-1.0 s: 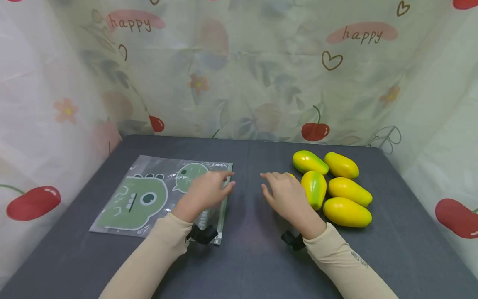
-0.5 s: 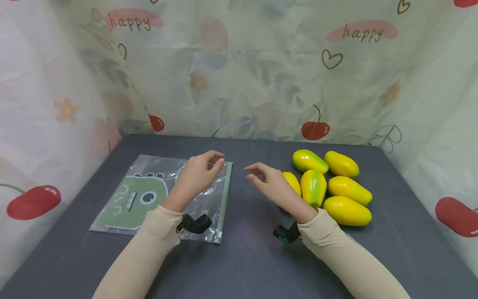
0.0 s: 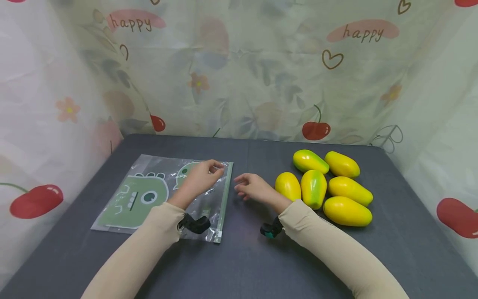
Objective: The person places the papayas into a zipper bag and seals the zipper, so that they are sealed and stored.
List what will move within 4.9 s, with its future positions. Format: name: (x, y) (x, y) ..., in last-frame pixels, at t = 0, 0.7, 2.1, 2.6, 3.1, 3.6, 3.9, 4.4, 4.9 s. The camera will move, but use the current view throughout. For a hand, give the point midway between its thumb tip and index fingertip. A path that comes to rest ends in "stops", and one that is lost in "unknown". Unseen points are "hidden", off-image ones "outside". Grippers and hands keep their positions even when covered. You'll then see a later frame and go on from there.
left hand: (225, 168) (226, 185) (223, 185) (220, 176) (216, 169) (211, 162) (209, 159) (211, 161) (213, 163)
right hand: (235, 183) (229, 190) (226, 191) (226, 192) (225, 192) (225, 192) (225, 191) (225, 191) (225, 187)

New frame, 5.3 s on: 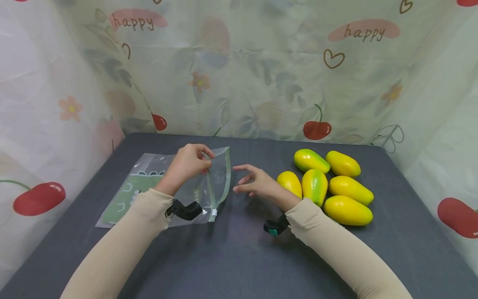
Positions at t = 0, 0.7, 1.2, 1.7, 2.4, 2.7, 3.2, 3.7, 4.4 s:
yellow papaya: (289, 188) (289, 188) (289, 188) (289, 188) (286, 194) (284, 197) (281, 201) (281, 205) (277, 196)
right hand: (235, 177) (269, 160) (284, 161) (287, 166) (279, 173) (275, 179) (271, 189) (271, 194) (267, 185)

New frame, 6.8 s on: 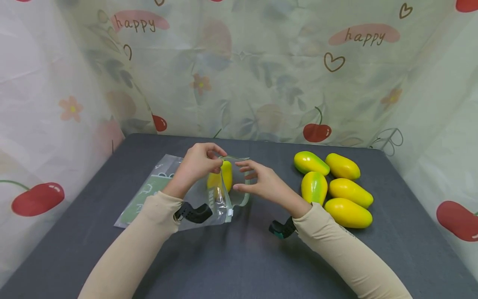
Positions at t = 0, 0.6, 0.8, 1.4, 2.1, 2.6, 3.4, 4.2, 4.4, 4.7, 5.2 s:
right hand: (235, 175) (237, 175) (239, 175) (274, 164) (331, 157) (340, 178) (344, 201) (338, 207) (337, 207) (338, 209) (340, 203)

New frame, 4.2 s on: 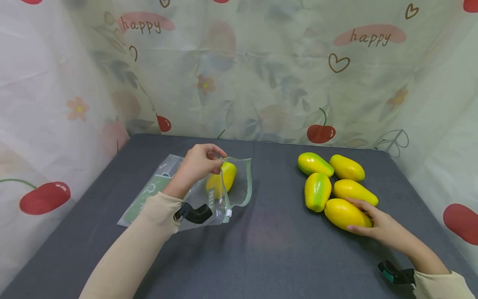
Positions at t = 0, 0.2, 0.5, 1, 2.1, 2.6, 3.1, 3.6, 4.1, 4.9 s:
yellow papaya: (349, 216) (348, 216) (348, 217) (350, 211) (316, 194) (297, 190) (274, 191) (257, 193) (250, 193) (248, 192)
right hand: (342, 209) (342, 209) (342, 210) (344, 205) (313, 191) (294, 187) (271, 188) (255, 189) (247, 190) (244, 189)

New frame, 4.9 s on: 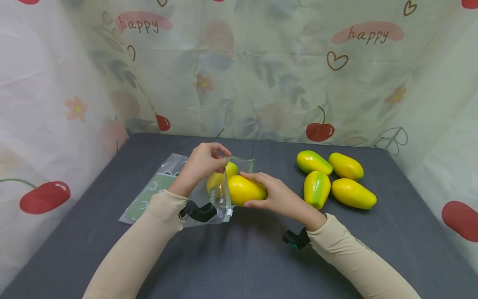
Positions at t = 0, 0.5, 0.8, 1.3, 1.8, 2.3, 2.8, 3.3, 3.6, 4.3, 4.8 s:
yellow papaya: (246, 191) (237, 196) (236, 196) (233, 195) (228, 193) stops
right hand: (243, 188) (244, 187) (243, 187) (244, 190) (243, 191) (243, 194) (246, 194) (269, 184) (293, 172) (321, 173) (313, 178)

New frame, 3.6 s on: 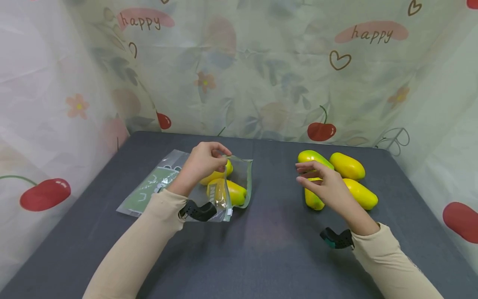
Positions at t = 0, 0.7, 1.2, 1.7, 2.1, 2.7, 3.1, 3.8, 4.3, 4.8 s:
yellow papaya with green stripe: (317, 192) (317, 192) (316, 190) (315, 190) (313, 191) (308, 191) (304, 192) (305, 190) (302, 185) (294, 183)
right hand: (294, 171) (322, 173) (314, 178) (313, 180) (312, 180) (306, 183) (301, 184) (302, 182) (300, 179) (291, 176)

